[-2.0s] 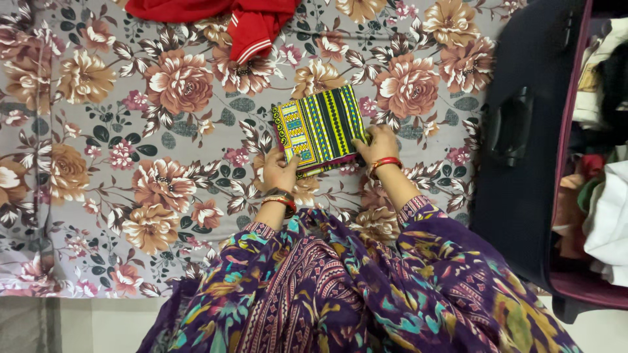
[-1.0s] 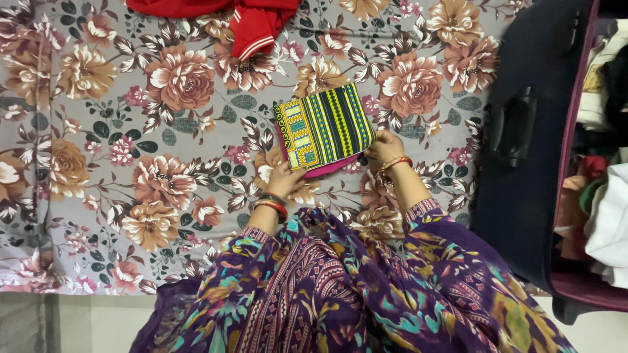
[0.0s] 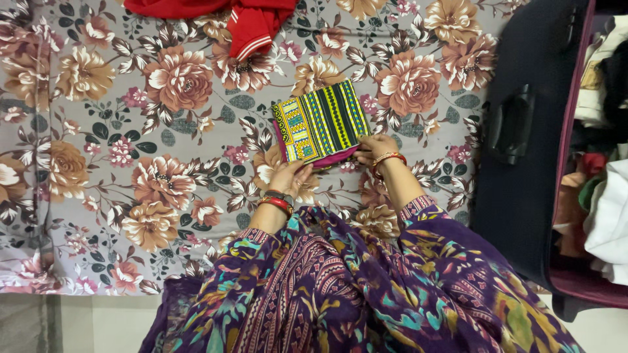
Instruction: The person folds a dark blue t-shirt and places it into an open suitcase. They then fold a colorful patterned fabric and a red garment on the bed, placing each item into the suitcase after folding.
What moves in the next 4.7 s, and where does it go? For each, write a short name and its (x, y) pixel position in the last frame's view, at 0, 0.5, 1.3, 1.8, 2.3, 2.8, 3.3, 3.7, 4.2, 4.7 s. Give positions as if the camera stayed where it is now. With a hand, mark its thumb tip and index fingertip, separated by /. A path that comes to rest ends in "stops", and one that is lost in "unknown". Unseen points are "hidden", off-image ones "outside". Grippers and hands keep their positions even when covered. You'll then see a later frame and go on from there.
left hand: (299, 161)/(300, 159) (300, 158)/(306, 160) (296, 159)/(287, 155) (297, 164)/(296, 158) (298, 164)/(286, 164) (294, 159)/(286, 155) (318, 144)/(304, 115) (315, 141)/(299, 113) (308, 122)/(294, 94) (304, 129)/(281, 103)
right hand: (361, 136)/(364, 141) (367, 143)/(365, 142) (365, 145)/(370, 135) (370, 142)/(369, 142) (368, 147)/(374, 142) (369, 148)/(373, 142) (335, 130)/(347, 97) (331, 129)/(354, 97) (310, 114)/(317, 80) (351, 117)/(369, 91)

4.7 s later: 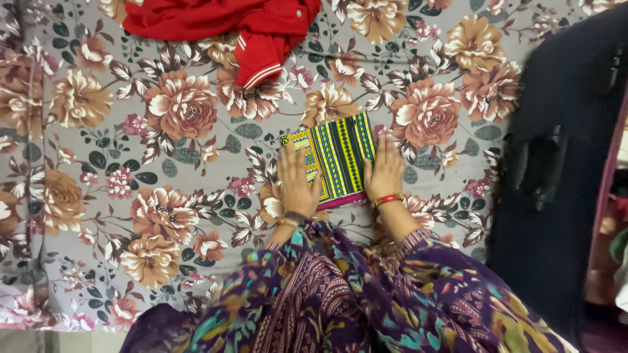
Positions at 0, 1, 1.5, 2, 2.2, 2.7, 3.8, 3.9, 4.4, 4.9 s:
folded yellow, green and black patterned fabric: (332, 160) (371, 196) (467, 248) (602, 264) outside outside outside outside outside outside
left hand: (316, 173)/(294, 147) (332, 204)/(338, 195) (422, 255)/(429, 240) (557, 270)/(564, 249) outside outside outside outside outside (613, 200)/outside
right hand: (365, 159)/(384, 134) (413, 217)/(409, 199) (518, 294)/(516, 273) outside outside outside outside outside outside outside

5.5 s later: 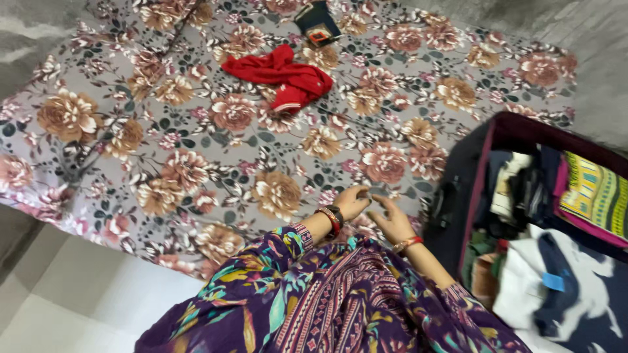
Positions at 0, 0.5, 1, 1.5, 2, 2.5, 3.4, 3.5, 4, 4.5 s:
red shirt with white-striped collar: (282, 76) (282, 76) (290, 80) (319, 130) (400, 184) (400, 199) (396, 189) (407, 194) (392, 218) (384, 226)
left hand: (368, 202)/(366, 188) (309, 148)/(305, 136) (320, 123)/(315, 124) (367, 135)/(370, 113) (387, 176)/(384, 156) (406, 200)/(400, 151) (398, 140)/(402, 143) (389, 143)/(387, 154) (405, 176)/(413, 178) (383, 243)/(380, 212)
right hand: (370, 215)/(374, 198) (327, 189)/(330, 181) (339, 190)/(342, 185) (355, 154)/(357, 148) (431, 178)/(452, 150) (454, 198)/(451, 184) (464, 208)/(462, 203) (510, 203)/(506, 199) (427, 227)/(449, 217) (417, 211)/(413, 202)

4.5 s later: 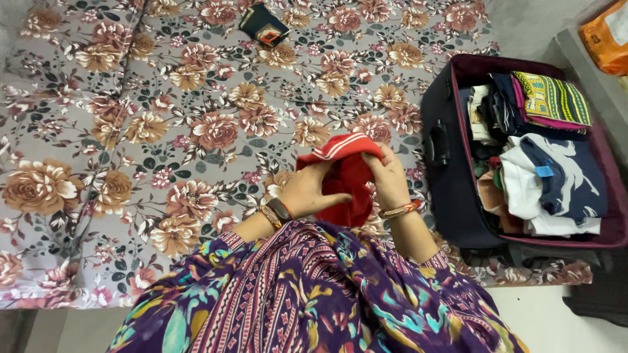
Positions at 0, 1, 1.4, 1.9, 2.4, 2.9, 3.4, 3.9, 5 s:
red shirt with white-striped collar: (343, 176) (324, 188) (329, 192) (329, 191) (324, 196) (326, 198) (325, 198) (329, 193) (323, 193)
left hand: (344, 190)/(335, 164) (323, 192)/(322, 178) (321, 188)/(328, 181) (321, 181)/(323, 174) (326, 181)/(328, 173) (327, 182)/(327, 172) (327, 181)/(331, 171) (327, 173)/(328, 165) (329, 160)/(325, 156)
right hand: (368, 154)/(363, 147) (343, 178)/(341, 173) (359, 178)/(353, 169) (347, 175)/(341, 166) (341, 180)/(337, 174) (334, 187)/(333, 178) (336, 185)/(336, 179) (342, 175)/(341, 171) (342, 161)/(338, 157)

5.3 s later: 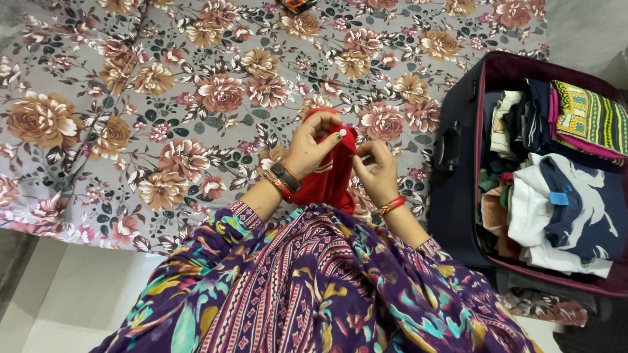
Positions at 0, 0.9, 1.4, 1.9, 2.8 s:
red shirt with white-striped collar: (330, 172) (330, 180) (342, 164) (352, 154) (454, 117)
left hand: (339, 136)/(339, 123) (347, 145)/(361, 131) (317, 147)/(313, 138) (331, 132)/(331, 110) (383, 44)/(385, 43)
right hand: (355, 156)/(361, 153) (356, 159)/(349, 149) (385, 135)/(377, 121) (421, 123)/(422, 117) (567, 141)/(570, 137)

